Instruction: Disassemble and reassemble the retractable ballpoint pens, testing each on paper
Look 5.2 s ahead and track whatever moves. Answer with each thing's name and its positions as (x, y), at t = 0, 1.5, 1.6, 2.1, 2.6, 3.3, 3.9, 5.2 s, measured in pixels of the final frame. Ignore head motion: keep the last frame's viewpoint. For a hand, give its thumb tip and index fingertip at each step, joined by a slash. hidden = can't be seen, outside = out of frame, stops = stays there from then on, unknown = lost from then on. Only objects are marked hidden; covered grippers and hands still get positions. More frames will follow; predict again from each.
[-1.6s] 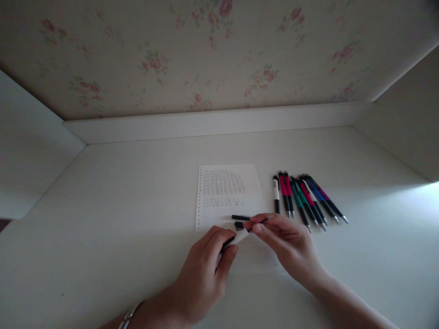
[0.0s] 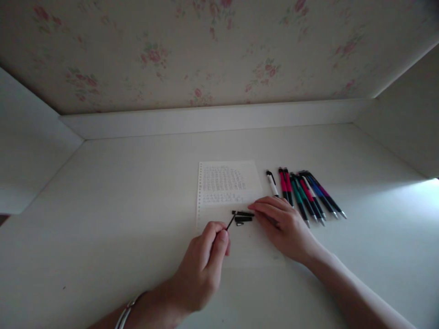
slim black pen tube: (244, 214) (245, 199) (246, 201) (253, 201) (257, 212) (247, 214) (245, 211) (244, 210)
right hand: (257, 210)/(247, 211) (257, 207)/(248, 202) (258, 207)/(249, 204) (259, 207)/(251, 199) (266, 212)/(269, 205) (256, 212)/(251, 213) (256, 210)/(247, 210) (251, 211)/(242, 203)

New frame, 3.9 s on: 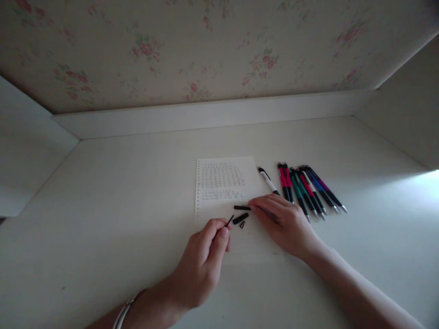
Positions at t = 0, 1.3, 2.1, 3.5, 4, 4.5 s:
thin ink refill: (229, 220) (232, 223) (232, 224) (237, 230) (233, 226) (234, 227)
slim black pen tube: (243, 207) (241, 206) (241, 206) (241, 206) (241, 204) (250, 197)
left hand: (225, 228)/(232, 235) (228, 230)/(232, 243) (229, 231)/(232, 242) (233, 236)/(236, 249) (229, 233)/(235, 225) (230, 234)/(237, 236)
right hand: (255, 206)/(246, 206) (249, 207)/(241, 199) (256, 199)/(250, 199) (241, 233)/(237, 213) (249, 208)/(240, 202) (257, 202)/(246, 200)

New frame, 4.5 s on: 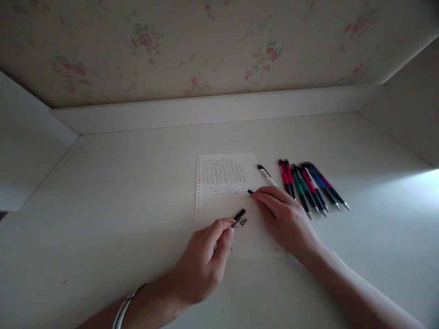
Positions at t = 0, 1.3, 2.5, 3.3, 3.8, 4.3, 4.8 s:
slim black pen tube: (252, 193) (257, 214) (246, 235) (247, 231) (249, 233) (244, 230) (241, 230)
left hand: (232, 230)/(239, 232) (236, 236)/(243, 239) (246, 248)/(244, 235) (239, 238)/(239, 237) (232, 238)/(239, 241) (231, 233)/(236, 235) (232, 236)/(241, 232)
right hand: (258, 198)/(248, 196) (261, 214)/(259, 195) (245, 241)/(243, 230) (240, 235)/(247, 236) (243, 236)/(248, 236) (240, 248)/(241, 227) (241, 247)/(236, 226)

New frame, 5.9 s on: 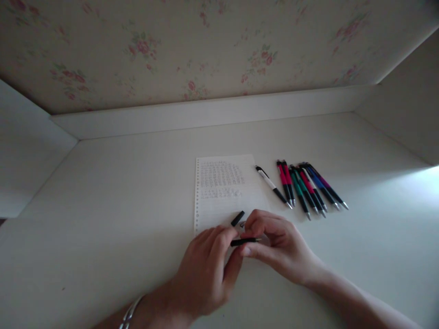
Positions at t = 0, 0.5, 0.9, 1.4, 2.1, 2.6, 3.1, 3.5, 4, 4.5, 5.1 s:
white pen barrel with black clip: hidden (217, 244) (215, 239) (214, 233) (224, 232) hidden hidden hidden hidden hidden hidden
slim black pen tube: (244, 241) (231, 230) (232, 225) (232, 221) hidden hidden hidden hidden hidden hidden hidden
black rubber pen grip: (237, 218) (237, 218) (242, 211) (253, 210) (240, 225) (230, 220) (235, 222) (237, 224) (239, 227) stops
silver cone pen tip: (242, 224) (242, 224) (242, 224) (242, 224) hidden hidden (254, 216) (252, 219) (249, 222) (250, 227) hidden
left hand: (240, 249)/(242, 238) (228, 237)/(230, 232) (220, 229)/(228, 233) (220, 227)/(226, 229) (231, 234)/(232, 224) (222, 229)/(231, 223) (226, 232)/(235, 221) stops
right hand: (240, 253)/(244, 246) (236, 225)/(238, 211) (245, 219)/(241, 209) (261, 212)/(260, 207) (245, 228)/(245, 206) (245, 224)/(238, 227) (257, 216)/(254, 217) (248, 222)/(243, 224) (252, 222)/(245, 222) (251, 222)/(250, 233) (250, 225)/(244, 224)

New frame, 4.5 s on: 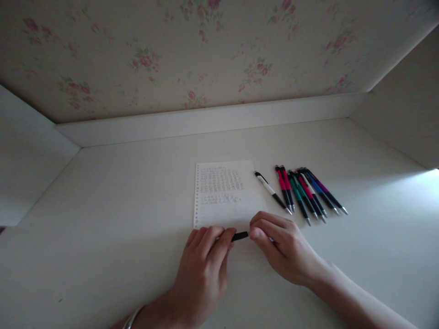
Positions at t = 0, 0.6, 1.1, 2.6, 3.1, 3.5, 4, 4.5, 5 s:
white pen barrel with black clip: hidden hidden hidden (250, 251) (249, 250) (253, 258) (249, 264) (297, 215) (284, 200)
black rubber pen grip: (240, 236) (238, 234) (239, 238) (248, 223) (243, 220) (243, 224) (243, 223) (259, 205) (256, 205)
silver cone pen tip: (250, 234) hidden hidden (247, 205) (241, 204) (239, 210) (240, 208) (250, 202) (251, 205)
left hand: (226, 244)/(237, 231) (226, 243)/(236, 230) (226, 242)/(236, 238) (264, 300)/(262, 278) (271, 318)/(266, 273) outside/(270, 290) (261, 306)/(259, 296) (260, 289)/(258, 281) (261, 289)/(264, 279)
right hand: (250, 229)/(249, 240) (249, 232)/(243, 231) (248, 230)/(255, 247) (257, 233)/(235, 228) (248, 230)/(232, 224) (233, 234)/(232, 232) (229, 237)/(231, 241) (257, 192)/(254, 207) (255, 197)/(255, 202)

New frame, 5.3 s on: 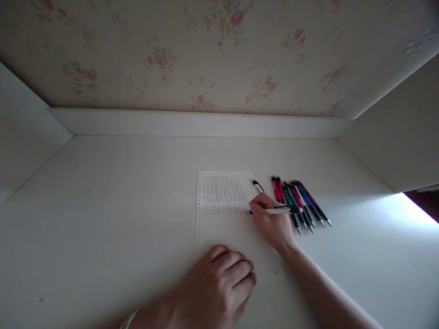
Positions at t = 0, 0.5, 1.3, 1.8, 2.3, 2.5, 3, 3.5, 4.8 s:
white pen barrel with black clip: (276, 210) (280, 210) (278, 211) (279, 212) (293, 223) (271, 252) (250, 262) (254, 259) (271, 194)
black rubber pen grip: (252, 212) (254, 211) (253, 213) (255, 212) (261, 202) (257, 210) (245, 235) (257, 228) (274, 208)
silver cone pen tip: (248, 212) (249, 210) (249, 213) (251, 212) (255, 198) (246, 212) (244, 221) (259, 216) hidden
left hand: (255, 293)/(258, 283) (255, 292)/(257, 283) (256, 293)/(258, 284) (256, 292)/(258, 284) (254, 288)/(260, 282) (261, 304)/(264, 276) outside/(262, 281) outside/(260, 272) (238, 271)/(243, 280)
right hand: (253, 205)/(253, 212) (255, 203)/(253, 208) (255, 205)/(256, 213) (256, 203)/(258, 212) (267, 197)/(261, 194) (243, 221)/(245, 228) (231, 230)/(243, 248) (243, 243)/(243, 233) (248, 214)/(245, 215)

